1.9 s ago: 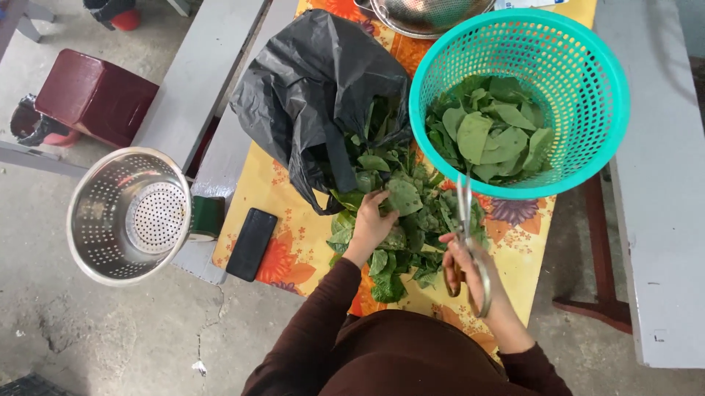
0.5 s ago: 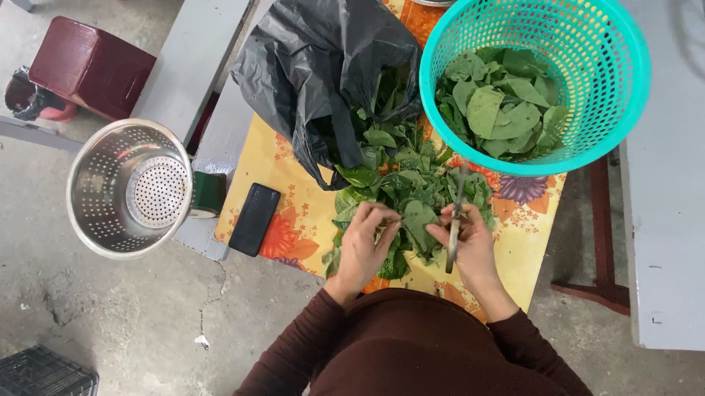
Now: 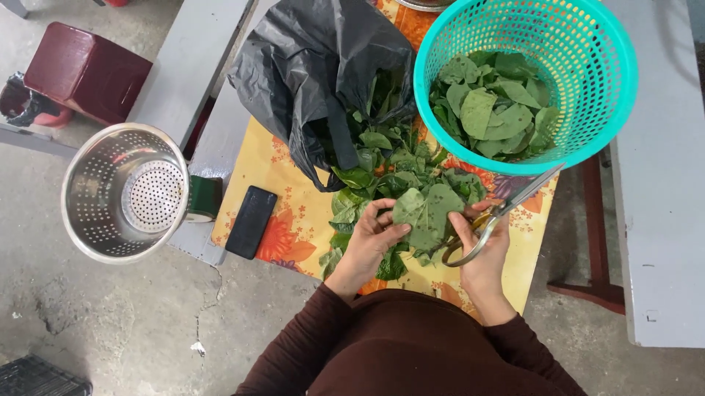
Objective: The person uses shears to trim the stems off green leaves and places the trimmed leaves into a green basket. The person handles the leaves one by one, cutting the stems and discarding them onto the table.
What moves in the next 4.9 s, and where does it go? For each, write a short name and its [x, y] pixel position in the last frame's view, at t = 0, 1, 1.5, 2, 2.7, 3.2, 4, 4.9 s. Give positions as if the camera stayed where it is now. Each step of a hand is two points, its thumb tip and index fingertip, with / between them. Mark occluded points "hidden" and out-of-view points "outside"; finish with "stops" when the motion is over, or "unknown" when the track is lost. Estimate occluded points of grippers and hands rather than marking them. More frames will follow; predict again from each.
metal shears: [498, 213] [489, 214] [490, 213] [482, 215] [483, 209] [479, 209] [459, 229] [437, 232]
green leaf with dark spots: [427, 213] [421, 210] [422, 211] [431, 209] [411, 211] [416, 200] [408, 180] [417, 190]
left hand: [409, 227]/[395, 205] [399, 223]/[398, 194] [397, 228]/[400, 194] [423, 216]/[418, 204] [396, 200]/[393, 203] [405, 191]/[401, 196] [403, 203]/[400, 172] [417, 216]/[414, 176]
right hand: [450, 209]/[475, 207] [442, 222]/[471, 206] [445, 224]/[472, 207] [435, 229]/[460, 210] [430, 223]/[453, 206] [451, 212]/[452, 209] [440, 233]/[436, 222] [421, 235]/[419, 232]

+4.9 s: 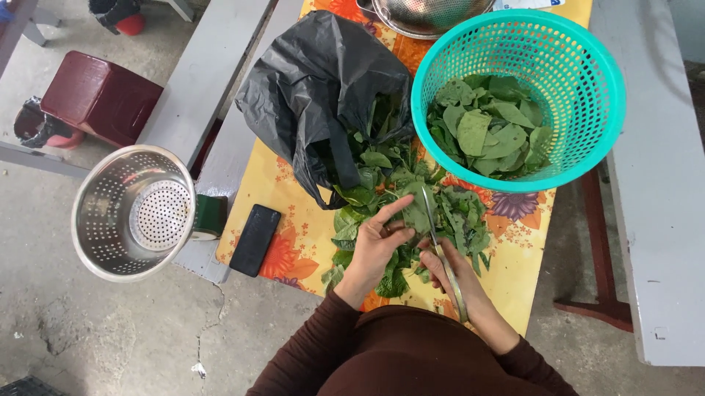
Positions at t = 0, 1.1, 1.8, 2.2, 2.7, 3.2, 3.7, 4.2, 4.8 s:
metal shears: [437, 247] [455, 254] [475, 214] [479, 218] [468, 225] [460, 227] [468, 215] [435, 259] [434, 252]
green leaf with dark spots: [416, 207] [474, 144] stops
green leaf with small holes: hidden hidden [423, 220] [424, 218] [429, 224] [417, 222] [420, 215] [404, 197] [406, 197]
left hand: [417, 231]/[413, 193] [359, 182]/[355, 183] [391, 217]/[388, 215] [389, 213]/[380, 202] [416, 217]/[400, 213] [409, 214]/[398, 211] [421, 233]/[406, 232] [402, 214]/[399, 188] [405, 220]/[403, 195]
right hand: [421, 251]/[419, 247] [441, 256]/[432, 264] [429, 228]/[466, 208] [435, 236]/[455, 214] [419, 251]/[440, 226] [417, 246]/[436, 226] [432, 222]/[450, 211] [424, 266]/[418, 252] [421, 262]/[420, 258]

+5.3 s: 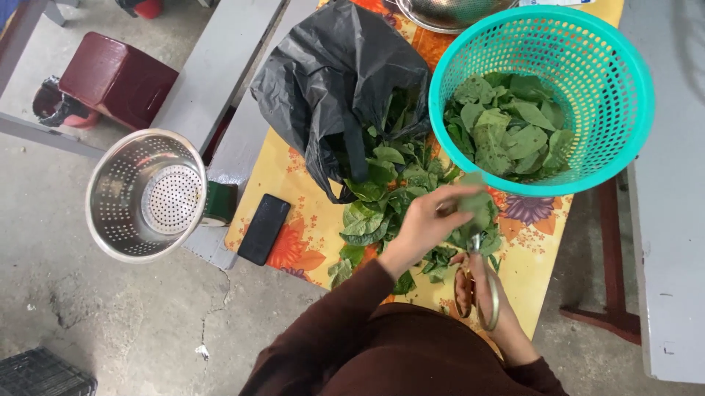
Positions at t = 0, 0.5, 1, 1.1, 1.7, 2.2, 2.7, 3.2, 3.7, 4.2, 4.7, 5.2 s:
metal shears: [476, 251] [474, 254] [482, 219] [477, 218] [479, 213] [507, 217] [514, 222] [489, 250] [455, 271] [454, 266] [451, 263] [451, 257]
green leaf with small holes: [474, 201] [491, 156] stops
large heart-shaped green leaf: hidden [375, 174] [409, 212] [405, 215] [421, 237] [437, 228] [439, 227] [421, 203] [417, 198] [418, 198] [424, 206] [433, 217]
left hand: [468, 220]/[477, 190] [383, 179]/[377, 179] [401, 203]/[398, 202] [399, 202]/[399, 202] [401, 195]/[415, 199] [424, 252]/[418, 207] [413, 239]/[394, 219] [399, 229]/[415, 190] [391, 219]/[409, 177] [392, 219]/[410, 174] [394, 225]/[415, 181] [403, 236]/[429, 190]
right hand: [474, 252]/[450, 262] [462, 257]/[446, 262] [446, 230]/[462, 210] [443, 231]/[462, 210] [438, 233]/[456, 215] [457, 222]/[477, 215] [462, 222]/[486, 216] [457, 250]/[459, 233] [442, 290]/[439, 271] [442, 288]/[442, 274] [437, 284]/[440, 270] [436, 276]/[443, 263]

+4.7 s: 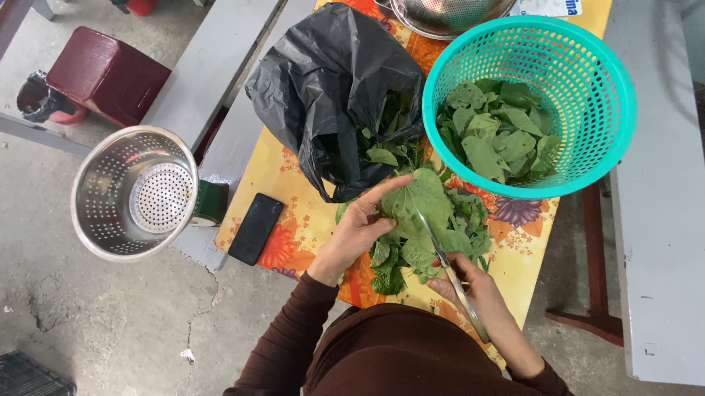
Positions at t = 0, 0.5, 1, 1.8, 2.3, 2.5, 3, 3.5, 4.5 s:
metal shears: [444, 262] [444, 256] [449, 260] [493, 248] [473, 242] [484, 233] [474, 242] [476, 245] [468, 244]
large heart-shaped green leaf: [419, 205] [427, 216] [436, 224] [512, 146] stops
glossy dark green leaf: hidden [421, 253] [421, 253] [421, 253] [432, 257] [437, 258] [424, 238] [425, 233] [454, 263]
left hand: [390, 222]/[411, 179] [398, 233]/[425, 187] [410, 240]/[432, 185] [400, 240]/[406, 215] [429, 259]/[429, 247] [446, 266]/[446, 248] [420, 231]/[418, 227] [405, 224]/[424, 223] [423, 240]/[430, 238]
right hand: [430, 282]/[433, 268] [429, 274]/[435, 262] [431, 272]/[434, 256] [466, 252]/[477, 247] [449, 258]/[459, 241] [457, 250]/[469, 232] [461, 260]/[478, 246] [468, 260]/[485, 249] [457, 261]/[461, 238]

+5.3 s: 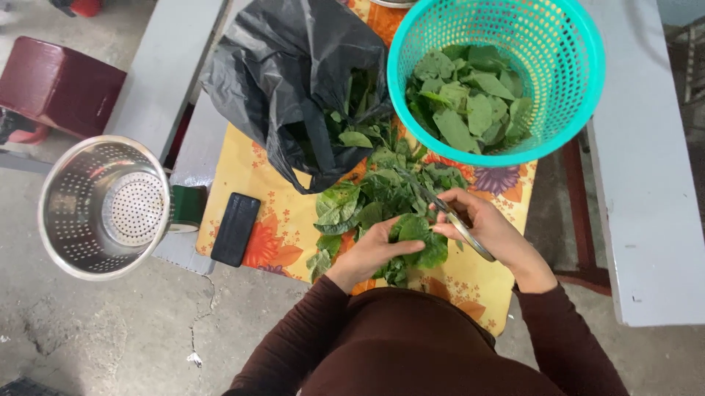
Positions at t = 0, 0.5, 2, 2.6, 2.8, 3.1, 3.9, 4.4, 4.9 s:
metal shears: [444, 209] [525, 190] [434, 204] [424, 237] [420, 234] [419, 234] [440, 207] [447, 203] [424, 243]
glossy dark green leaf: [420, 240] [446, 90] stops
glossy green leaf with yellow spot: hidden hidden [391, 222] [382, 195] [385, 196] [381, 201] hidden hidden hidden
bright green leaf: hidden hidden hidden hidden hidden hidden [394, 216] [384, 196] [377, 185]
left hand: [444, 245]/[419, 215] [384, 150]/[385, 124] [400, 224]/[393, 193] [380, 180]/[373, 174] [382, 181]/[374, 175] [381, 186]/[372, 181] [410, 233]/[399, 191] [403, 204]/[390, 192] [393, 198]/[377, 178]
right hand: [434, 232]/[431, 206] [490, 200]/[509, 181] [413, 220]/[424, 198] [410, 244]/[411, 231] [405, 242]/[406, 230] [403, 247]/[410, 248] [404, 219]/[417, 204] [406, 217]/[421, 204] [400, 246]/[408, 231]

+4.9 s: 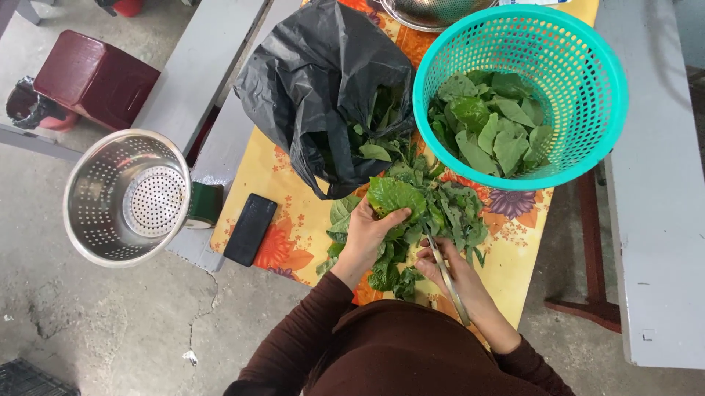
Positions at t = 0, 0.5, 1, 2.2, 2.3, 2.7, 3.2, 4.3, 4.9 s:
metal shears: [438, 260] [436, 248] [457, 252] [462, 218] [454, 226] [491, 225] [498, 206] [489, 216] [479, 213]
bright green leaf: [397, 198] [406, 205] [530, 115] stops
pale veined green leaf: hidden hidden hidden [427, 213] [416, 204] [423, 214] [428, 219] [435, 236] [429, 228]
left hand: [411, 212]/[397, 192] [421, 224]/[408, 202] [481, 156]/[462, 103] [435, 241]/[420, 211] [443, 232]/[416, 203] [400, 218]/[402, 216] [398, 222]/[404, 216] [428, 221]/[423, 210] [421, 219]/[410, 215]
right hand: [414, 260]/[422, 246] [416, 250]/[425, 247] [445, 249]/[434, 260] [425, 232]/[446, 212] [425, 235]/[442, 216] [452, 227]/[465, 217] [459, 215]/[472, 206] [446, 218]/[460, 210] [438, 212]/[459, 207]

